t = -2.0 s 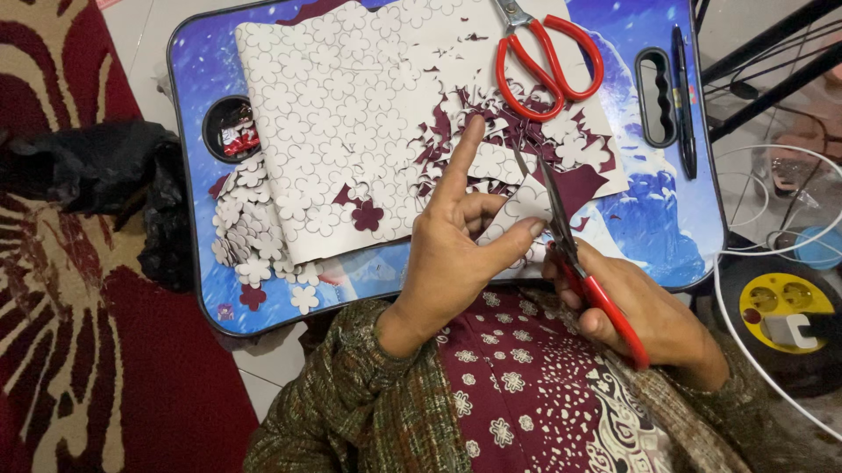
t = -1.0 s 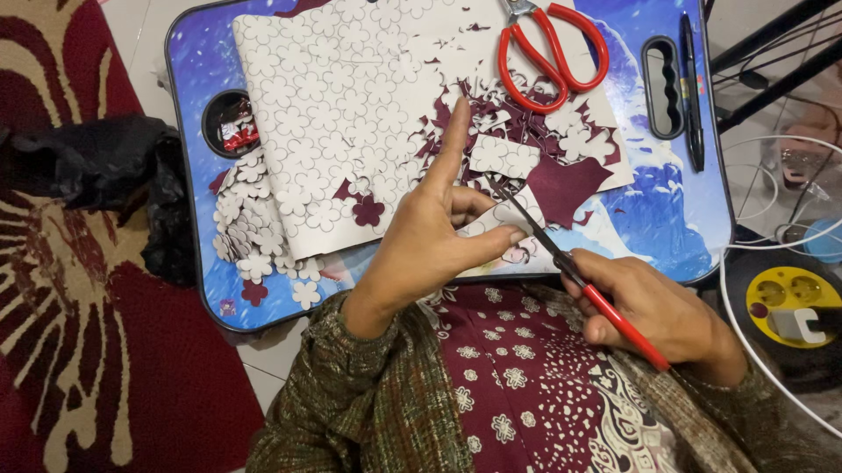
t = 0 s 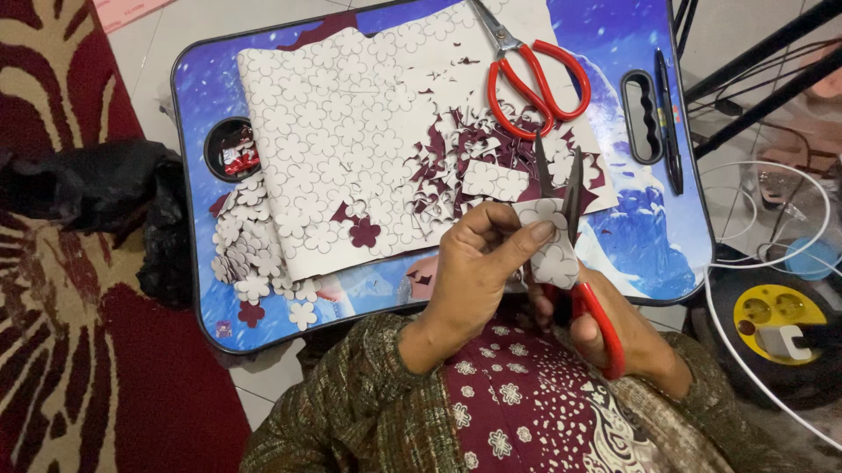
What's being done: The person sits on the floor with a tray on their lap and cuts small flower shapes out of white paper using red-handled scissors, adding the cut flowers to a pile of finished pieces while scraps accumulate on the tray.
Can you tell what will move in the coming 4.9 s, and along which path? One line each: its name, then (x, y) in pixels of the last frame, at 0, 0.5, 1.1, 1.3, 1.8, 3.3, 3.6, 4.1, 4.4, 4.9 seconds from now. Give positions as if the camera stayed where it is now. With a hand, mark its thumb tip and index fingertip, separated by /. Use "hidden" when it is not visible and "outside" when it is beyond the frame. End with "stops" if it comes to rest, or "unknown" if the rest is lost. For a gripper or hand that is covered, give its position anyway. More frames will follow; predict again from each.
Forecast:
red-handled scissors with dark blades: (570, 256) (570, 259) (570, 256) (567, 256) (571, 263) (615, 230) (648, 213) (653, 195) (574, 249) (574, 248)
small white flower-patterned paper piece: (547, 240) (549, 243) (550, 245) (544, 241) (542, 251) (512, 248) (530, 258) (527, 187) (524, 167) (527, 180)
left hand: (535, 232)/(529, 238) (540, 232)/(530, 235) (542, 235)/(532, 243) (538, 230)/(530, 232) (540, 237)/(540, 220) (521, 239)/(532, 198) (546, 267)/(524, 175) (534, 208)/(497, 138) (537, 187)/(485, 110) (545, 203)/(491, 122)
right hand: (593, 326)/(534, 291) (594, 326)/(542, 297) (590, 324)/(537, 293) (588, 325)/(538, 286) (596, 331)/(532, 268) (578, 279)/(580, 262) (566, 257)/(592, 235) (616, 249)/(589, 226) (581, 310)/(543, 259) (586, 314)/(538, 252)

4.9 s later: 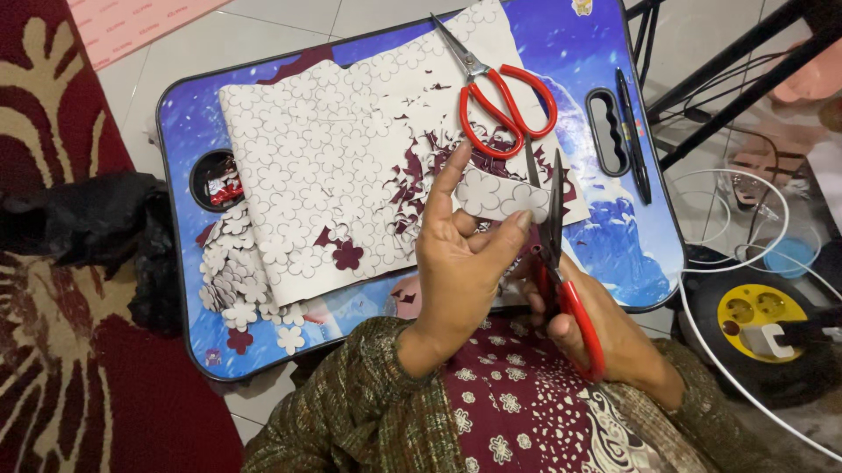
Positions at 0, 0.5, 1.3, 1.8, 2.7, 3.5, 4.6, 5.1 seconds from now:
red-handled scissors with dark blades: (551, 260) (551, 260) (550, 263) (545, 269) (543, 277) (547, 256) (554, 269) (551, 270)
small white flower-patterned paper piece: (501, 197) (502, 199) (496, 199) (487, 194) (487, 191) (510, 230) (515, 246) (501, 248)
left hand: (519, 219)/(464, 144) (519, 221)/(465, 150) (512, 224)/(463, 144) (498, 227)/(450, 142) (489, 218)/(437, 138) (528, 243)/(518, 219) (535, 255)/(528, 222) (519, 258)/(506, 204)
right hand: (564, 325)/(520, 265) (567, 325)/(519, 256) (572, 328)/(536, 303) (570, 337)/(551, 311) (563, 341)/(556, 317) (571, 329)/(523, 294) (580, 337)/(521, 273) (587, 339)/(533, 298)

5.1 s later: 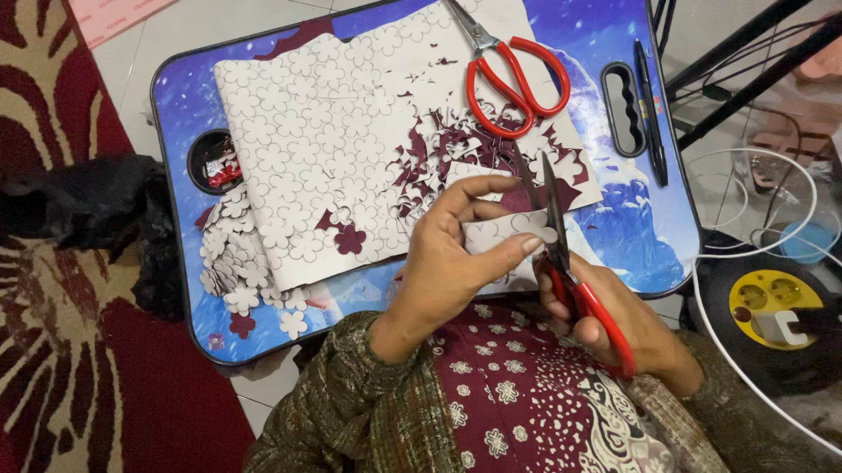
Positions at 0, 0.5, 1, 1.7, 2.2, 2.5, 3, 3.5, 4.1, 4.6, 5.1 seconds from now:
red-handled scissors with dark blades: (559, 255) (557, 258) (550, 263) (549, 258) (550, 259) (550, 263) (549, 269) (546, 266) (548, 252) (547, 250) (556, 258)
small white flower-patterned paper piece: (508, 233) (489, 212) (479, 190) (496, 186) (501, 189) (506, 184) (513, 186) (511, 183) (504, 202) (504, 205) (506, 215)
left hand: (527, 243)/(514, 186) (506, 225)/(471, 144) (485, 206)/(439, 133) (506, 225)/(450, 137) (512, 231)/(464, 141) (501, 226)/(454, 139) (490, 218)/(437, 134) (489, 218)/(444, 139) (528, 232)/(527, 212) (532, 230)/(531, 216) (529, 234)/(522, 218)
right hand: (597, 327)/(540, 284) (590, 326)/(554, 302) (579, 330)/(556, 309) (574, 327)/(538, 291) (571, 328)/(544, 291) (575, 331)/(554, 301) (576, 338)/(562, 312) (571, 336)/(554, 306) (579, 322)/(522, 281) (574, 324)/(530, 281) (583, 322)/(528, 277)

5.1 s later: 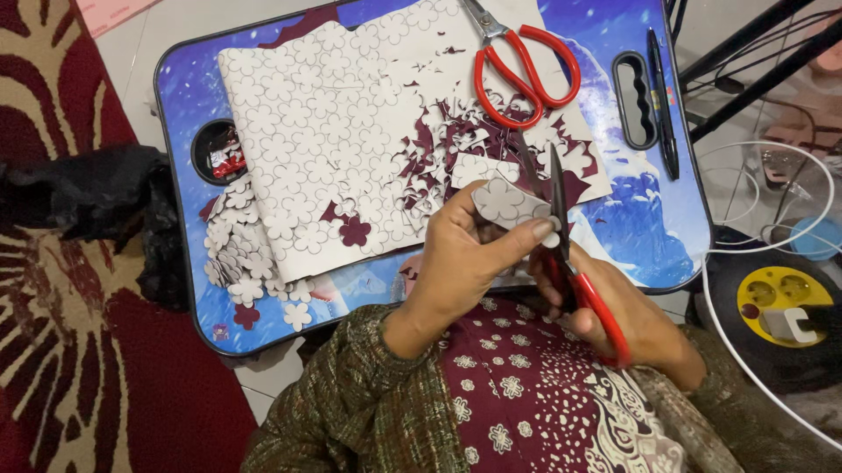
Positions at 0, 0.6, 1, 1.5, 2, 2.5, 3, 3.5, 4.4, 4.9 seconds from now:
small white flower-patterned paper piece: (513, 208) (506, 200) (508, 200) (508, 191) (514, 183) (529, 196) (529, 197) (530, 202) stops
left hand: (536, 227)/(529, 211) (521, 227)/(510, 193) (516, 230)/(507, 173) (510, 216)/(482, 163) (497, 199)/(460, 141) (522, 229)/(492, 157) (514, 227)/(482, 145) (495, 218)/(455, 136) (491, 209)/(449, 141) (499, 213)/(467, 157)
right hand: (591, 316)/(534, 271) (592, 321)/(551, 293) (587, 321)/(552, 297) (589, 322)/(559, 298) (584, 321)/(558, 300) (585, 321)/(546, 283) (592, 322)/(558, 298) (589, 330)/(565, 305) (582, 331)/(548, 298) (583, 328)/(548, 295)

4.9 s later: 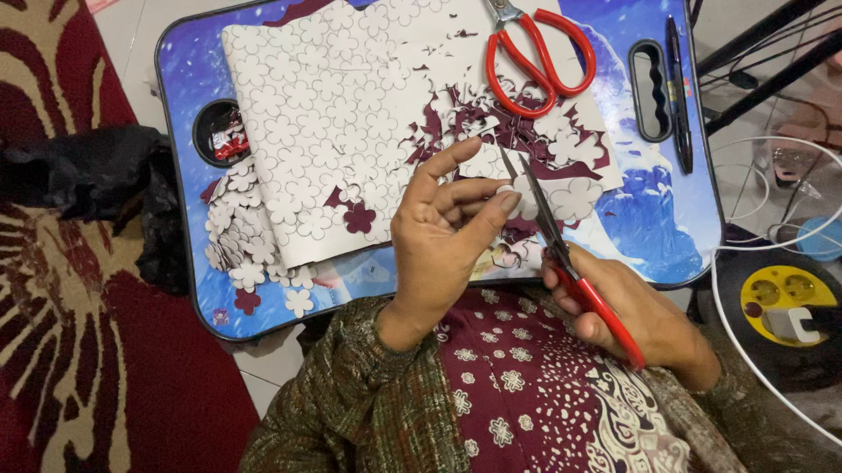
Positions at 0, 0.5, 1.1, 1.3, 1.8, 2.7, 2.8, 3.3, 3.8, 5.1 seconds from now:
small white flower-patterned paper piece: (542, 198) (542, 199) (543, 204) (540, 204) (554, 191) (552, 185) (551, 185) (541, 192) (531, 198) (531, 205)
left hand: (507, 203)/(475, 145) (507, 204)/(479, 152) (504, 205)/(474, 149) (503, 202)/(474, 145) (529, 218)/(519, 171) (537, 224)/(531, 212) (539, 227)/(532, 215) (526, 220)/(520, 201) (508, 209)/(506, 191) (523, 215)/(505, 162)
right hand: (588, 322)/(552, 288) (584, 324)/(557, 290) (587, 324)/(567, 296) (584, 328)/(572, 298) (600, 316)/(534, 265) (594, 309)/(533, 266) (594, 312)/(534, 264) (591, 309)/(555, 284) (592, 315)/(562, 288) (584, 314)/(546, 275)

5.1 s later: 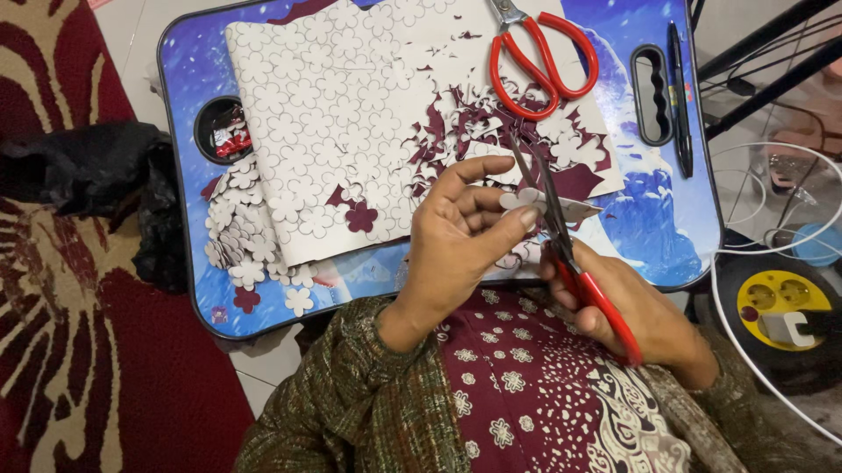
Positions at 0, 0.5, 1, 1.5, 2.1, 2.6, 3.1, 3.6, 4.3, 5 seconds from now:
red-handled scissors with dark blades: (562, 244) (561, 250) (562, 256) (557, 262) (553, 256) (554, 243) (551, 242) (551, 242) (555, 247) (554, 256)
small white flower-patterned paper piece: (533, 206) (522, 200) (508, 196) (501, 199) (506, 201) (535, 204) (530, 206) (529, 205) (533, 225) (510, 222)
left hand: (525, 216)/(508, 163) (513, 212)/(493, 151) (500, 205)/(476, 146) (493, 199)/(463, 144) (499, 205)/(477, 153) (532, 221)/(525, 201) (528, 219)/(520, 212) (528, 215)/(521, 203) (526, 226)/(522, 201) (507, 216)/(504, 195)
right hand: (585, 315)/(546, 276) (592, 318)/(561, 291) (591, 326)/(571, 300) (582, 332)/(578, 306) (575, 327)/(560, 294) (590, 317)/(520, 260) (585, 317)/(534, 279) (574, 312)/(541, 279) (585, 315)/(541, 278) (584, 323)/(563, 296)

